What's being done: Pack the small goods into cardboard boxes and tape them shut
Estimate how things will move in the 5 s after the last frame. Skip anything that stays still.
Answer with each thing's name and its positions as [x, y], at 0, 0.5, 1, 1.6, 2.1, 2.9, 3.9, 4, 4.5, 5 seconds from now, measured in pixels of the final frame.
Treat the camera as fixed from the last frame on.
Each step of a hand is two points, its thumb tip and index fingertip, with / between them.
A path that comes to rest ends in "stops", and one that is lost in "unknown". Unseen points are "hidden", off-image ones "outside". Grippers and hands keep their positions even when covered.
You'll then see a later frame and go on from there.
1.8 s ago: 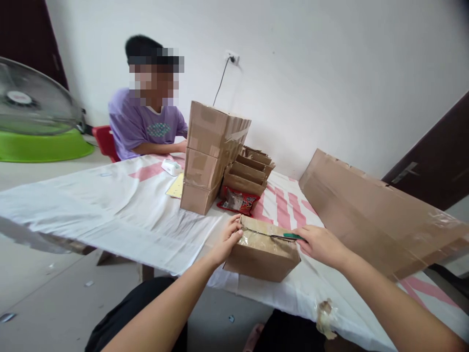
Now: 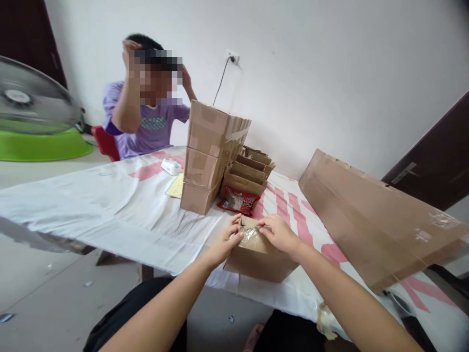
left hand: [245, 233]/[246, 238] [245, 232]/[244, 238] [244, 233]/[244, 238] [244, 232]/[245, 238] [242, 231]/[245, 235] [244, 234]/[253, 229] [243, 234]/[251, 231] [243, 234]/[251, 231] [243, 236]/[253, 227] [244, 235]/[251, 230]
right hand: [262, 229]/[258, 229] [259, 231]/[256, 233] [263, 228]/[261, 229] [277, 231]/[275, 235] [274, 238]/[273, 235] [283, 231]/[281, 229] [278, 240]/[276, 242] [278, 240]/[276, 243] [288, 216]/[292, 214] [316, 238]/[315, 233]

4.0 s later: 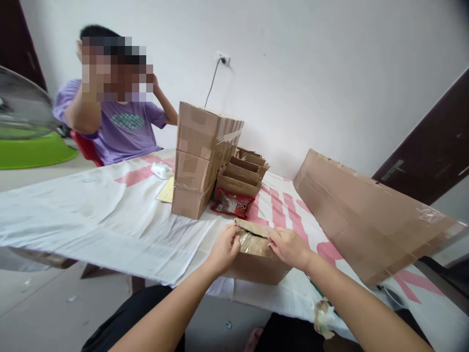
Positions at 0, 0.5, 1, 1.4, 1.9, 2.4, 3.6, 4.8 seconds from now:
left hand: [236, 238]/[245, 234] [237, 239]/[247, 229] [238, 238]/[245, 233] [239, 240]/[245, 245] [242, 250]/[250, 238] [242, 250]/[248, 246] [243, 251]/[248, 248] [245, 248]/[250, 241]
right hand: [273, 242]/[270, 244] [282, 216]/[286, 214] [311, 237]/[310, 232] [328, 319]/[316, 313] [325, 305]/[327, 312] [319, 307]/[316, 312] [272, 236]/[264, 236] [263, 236]/[257, 235]

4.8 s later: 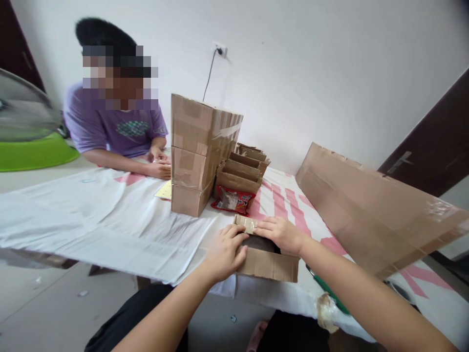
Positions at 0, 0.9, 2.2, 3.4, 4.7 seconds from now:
right hand: [264, 234]/[258, 233] [268, 236]/[266, 237] [267, 236]/[266, 238] [271, 234]/[270, 237] [312, 237]/[306, 240]

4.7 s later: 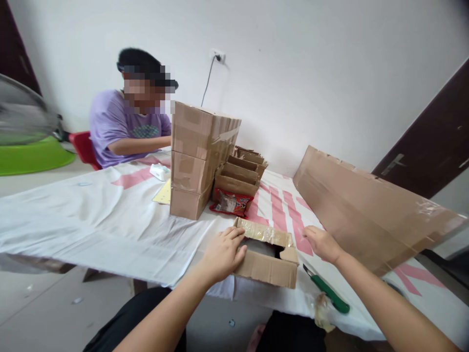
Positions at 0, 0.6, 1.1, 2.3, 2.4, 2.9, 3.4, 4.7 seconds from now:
left hand: [245, 246]/[247, 237] [245, 247]/[247, 237] [245, 248]/[249, 237] [244, 249]/[248, 237] [243, 249]/[247, 237] [243, 248]/[248, 238] [244, 250]/[247, 243] [243, 248]/[244, 247]
right hand: [308, 236]/[302, 239] [325, 299]/[328, 306] [318, 266]/[315, 265] [282, 237]/[279, 241] [293, 243]/[291, 246] [319, 304]/[314, 310] [323, 281]/[317, 282] [250, 222]/[250, 224]

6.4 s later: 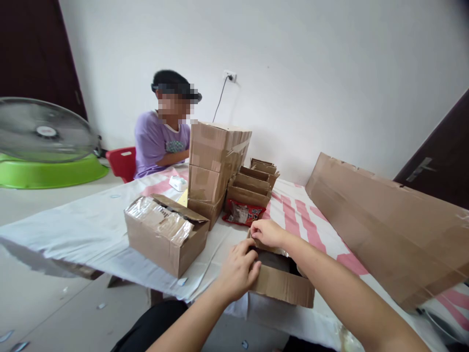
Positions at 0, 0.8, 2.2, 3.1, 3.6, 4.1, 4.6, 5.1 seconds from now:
small taped cardboard box: [280, 271] [279, 270] [275, 265] [273, 264] [277, 267] [278, 268] [257, 247] [250, 214]
pink wet wipes pack: hidden hidden [286, 270] [286, 270] [286, 270] [277, 264] [319, 235] [321, 199]
left hand: [257, 263]/[258, 262] [256, 263]/[257, 261] [268, 260]/[259, 256] [253, 252]/[260, 250] [274, 276]/[268, 254] [274, 289]/[278, 271] [260, 265]/[264, 247] [318, 190]/[304, 184]
right hand: [253, 236]/[252, 237] [268, 244]/[264, 248] [302, 254]/[301, 248] [296, 270]/[293, 253] unknown

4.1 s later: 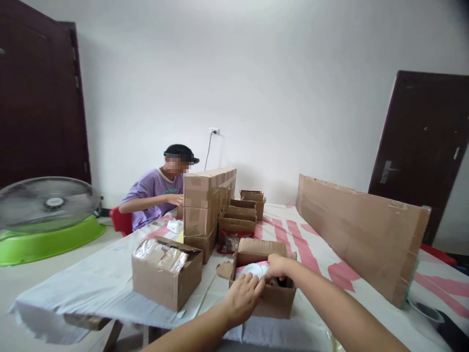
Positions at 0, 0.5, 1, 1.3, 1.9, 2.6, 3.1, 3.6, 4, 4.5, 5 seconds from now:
small taped cardboard box: [265, 284] [245, 268] [236, 238] stops
pink wet wipes pack: [254, 272] [277, 239] [279, 213] [283, 224] [268, 299] [241, 272] [238, 262] stops
small cardboard box with shiny tape: [167, 272] [167, 272] [167, 272] [167, 272] [167, 272] [167, 272] [167, 272] [170, 275] [183, 280] [252, 306] [266, 295]
left hand: [260, 300]/[263, 284] [246, 281]/[249, 265] [276, 207]/[271, 205] [277, 220]/[269, 211] [260, 314]/[252, 283] [238, 287]/[241, 268] [221, 294]/[234, 280] [167, 249]/[168, 242] [175, 263]/[178, 253] [243, 303]/[239, 278] [261, 292]/[252, 275]
right hand: [264, 280]/[270, 273] [287, 234]/[291, 232] [294, 206]/[298, 205] [299, 227]/[299, 236] [284, 310]/[281, 307] [260, 308]/[261, 307] [261, 310]/[261, 310] [260, 309]/[260, 310] [262, 306]/[261, 307] [290, 286]/[288, 286] [346, 323]/[346, 318]

